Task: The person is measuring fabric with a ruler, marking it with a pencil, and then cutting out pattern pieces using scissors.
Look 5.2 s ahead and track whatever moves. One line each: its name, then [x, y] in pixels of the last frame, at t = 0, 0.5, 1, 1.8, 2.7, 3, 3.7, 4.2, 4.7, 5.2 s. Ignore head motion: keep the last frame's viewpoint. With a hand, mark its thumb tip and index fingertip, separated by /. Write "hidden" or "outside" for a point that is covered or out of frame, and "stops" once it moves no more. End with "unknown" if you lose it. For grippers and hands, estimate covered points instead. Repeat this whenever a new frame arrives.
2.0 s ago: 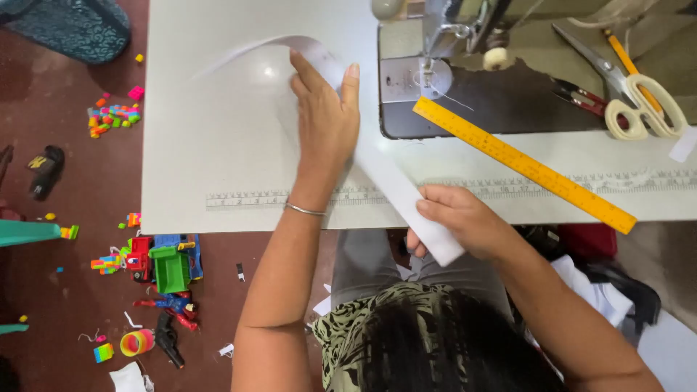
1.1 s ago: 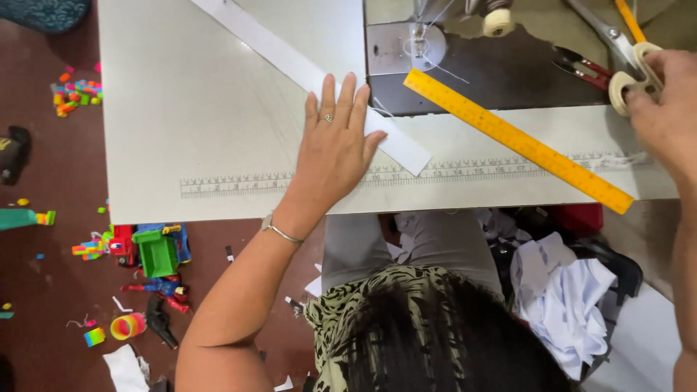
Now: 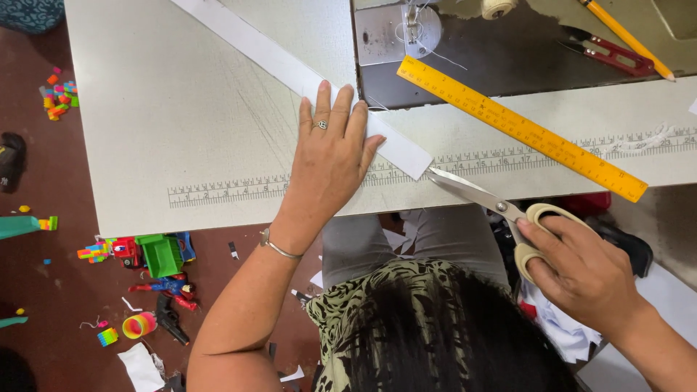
long white fabric strip: [292, 71] [291, 71] [292, 73] [296, 74] [298, 75] [286, 64] [303, 80] [301, 77] [303, 72] [308, 63]
cream-handled scissors: [512, 212] [511, 212] [511, 211] [501, 207] [474, 199] [456, 193] [413, 185] [374, 158] [330, 147] [318, 125]
left hand: [381, 136]/[361, 107] [382, 137]/[362, 107] [383, 138]/[362, 107] [394, 149]/[365, 108] [331, 130]/[359, 108] [342, 126]/[334, 93] [291, 75]/[299, 79] [275, 62]/[281, 41] [251, 58]/[259, 37] [239, 36]/[256, 24]
right hand: [540, 243]/[526, 223] [542, 241]/[525, 225] [546, 241]/[525, 224] [533, 235]/[512, 218] [511, 232]/[484, 211] [483, 219]/[468, 200] [436, 185]/[435, 179] [405, 160]/[409, 155] [377, 138]/[358, 111] [360, 129]/[343, 98]

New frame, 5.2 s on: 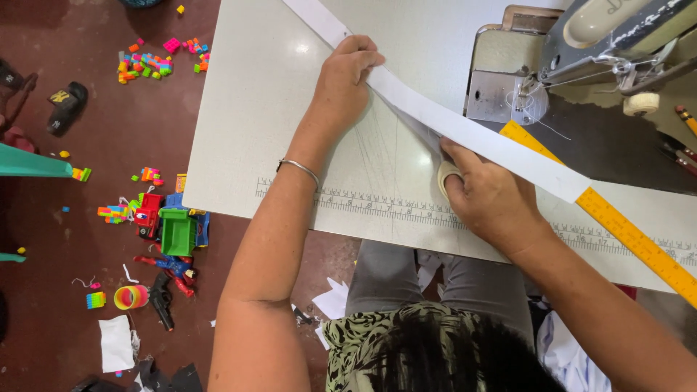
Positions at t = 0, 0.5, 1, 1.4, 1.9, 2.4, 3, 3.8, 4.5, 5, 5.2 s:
long white fabric strip: [416, 105] [415, 103] [419, 105] [416, 110] [419, 108] [418, 103] [419, 100] [432, 98] [422, 80] [414, 67] [410, 60]
cream-handled scissors: [446, 166] [446, 167] [442, 155] [449, 169] [439, 162] [438, 157] [433, 146] [419, 128] [397, 114] [378, 98] [371, 91]
left hand: [365, 67]/[383, 61] [367, 66]/[383, 63] [368, 61]/[382, 67] [367, 73]/[382, 66] [364, 68]/[382, 67] [366, 67]/[382, 67] [352, 62]/[354, 40] [345, 63]/[358, 39] [308, 34]/[326, 22] [294, 31]/outside [295, 32]/outside
right hand: [453, 174]/[444, 143] [453, 174]/[448, 143] [452, 157]/[440, 134] [449, 174]/[457, 157] [447, 168]/[437, 141] [444, 167]/[439, 136] [436, 161]/[433, 132] [421, 150]/[418, 114] [397, 124]/[396, 94] [379, 106]/[379, 78] [372, 100]/[371, 71]

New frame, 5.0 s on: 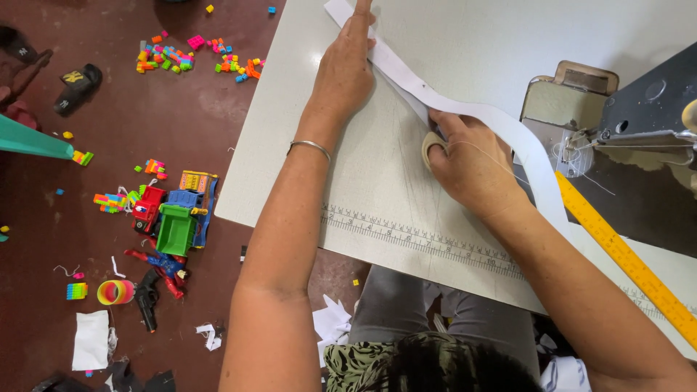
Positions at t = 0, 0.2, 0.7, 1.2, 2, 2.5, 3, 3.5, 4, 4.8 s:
long white fabric strip: [468, 108] [465, 101] [471, 101] [473, 82] [476, 93] [476, 79] [476, 77] [455, 188] [473, 216] [490, 249]
cream-handled scissors: [431, 133] [423, 125] [423, 119] [417, 105] [429, 121] [407, 100] [405, 95] [494, 266] [696, 296] outside
left hand: [353, 57]/outside [354, 58]/outside [334, 48]/[353, 41] [325, 41]/[344, 18] [356, 37]/[348, 35] [330, 39]/[347, 20] [343, 26]/[348, 27] [384, 69]/[364, 53] [457, 145]/[435, 90] [498, 245]/[489, 152]
right hand: [433, 142]/[433, 114] [426, 134]/[426, 106] [428, 131]/[426, 104] [422, 113]/[421, 86] [437, 134]/[432, 106] [414, 114]/[409, 85] [419, 110]/[408, 83] [513, 293]/[490, 250] [677, 328]/[694, 293] [488, 199]/[493, 203]

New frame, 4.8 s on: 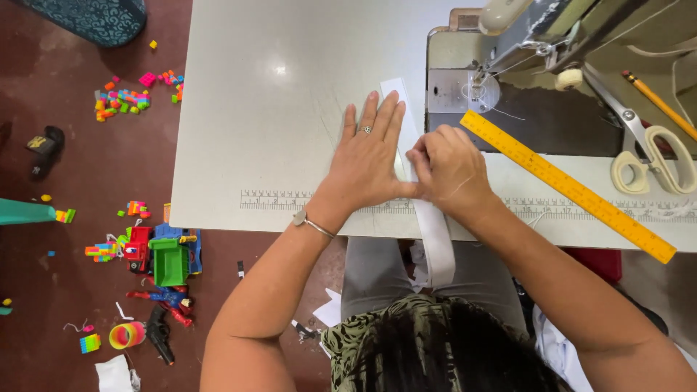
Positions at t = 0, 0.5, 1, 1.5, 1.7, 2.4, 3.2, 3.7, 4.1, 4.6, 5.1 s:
long white fabric strip: [425, 196] [424, 186] [419, 178] [414, 154] [414, 152] [409, 140] [403, 100] [405, 90] [391, 46] [394, 55] [388, 52]
left hand: [429, 190]/[400, 108] [434, 186]/[401, 98] [422, 167]/[396, 68] [413, 122]/[391, 25] [410, 116]/[390, 19] [408, 107]/[402, 83] [407, 30]/outside [408, 13]/outside [445, 65]/[411, 30] [437, 51]/[405, 9] [428, 37]/outside
right hand: [413, 151]/[419, 154] [484, 131]/[489, 131] [456, 178]/[460, 191] [423, 225]/[412, 190] [438, 214]/[432, 216] [411, 163]/[429, 168] [437, 162]/[435, 147] [434, 271]/[409, 261] [373, 170]/[382, 119] [427, 318]/[385, 287] [402, 243]/[393, 197]

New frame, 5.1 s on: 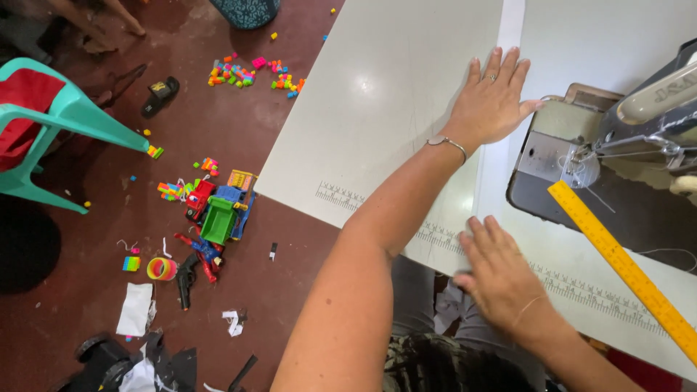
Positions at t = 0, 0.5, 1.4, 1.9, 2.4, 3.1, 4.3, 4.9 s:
long white fabric strip: [501, 103] [494, 100] [472, 106] [460, 110] [491, 153] [481, 138] [488, 119] [488, 138]
left hand: [543, 101]/[525, 60] [479, 188]/[515, 167] [501, 227]/[493, 198] [503, 217]/[492, 204] [518, 174]/[519, 119] [501, 116]/[489, 71] outside [479, 3]/outside
right hand: [453, 280]/[459, 234] [474, 266]/[466, 236] [499, 266]/[497, 228] [510, 256]/[504, 225] [499, 269]/[506, 231] [451, 318]/[456, 251] [444, 236]/[468, 177] [450, 235]/[471, 178]

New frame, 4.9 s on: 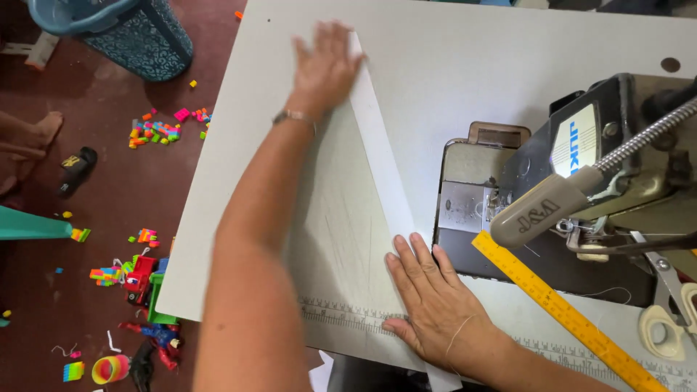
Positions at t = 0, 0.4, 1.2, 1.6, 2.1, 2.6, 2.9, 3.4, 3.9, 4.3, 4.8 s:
long white fabric strip: [396, 207] [394, 202] [388, 198] [390, 200] [380, 182] [371, 196] [371, 196] [386, 203] [390, 200] [392, 198] [380, 187]
left hand: [362, 55]/[345, 24] [357, 86]/[357, 63] [271, 39]/[270, 21] [354, 78]/[354, 76] [348, 65]/[352, 66] [347, 67]/[324, 36] [313, 61]/[309, 28] [363, 107]/[364, 103] [375, 95]/[371, 96] [266, 67]/[275, 55] [435, 210]/[404, 158]
right hand: [380, 325]/[388, 257] [381, 322]/[387, 254] [378, 323]/[385, 256] [383, 320]/[386, 255] [389, 322]/[389, 253] [387, 322]/[387, 254] [389, 321]/[391, 256] [382, 323]/[387, 255] [382, 323]/[386, 255] [382, 318]/[386, 252] [392, 305]/[395, 244]

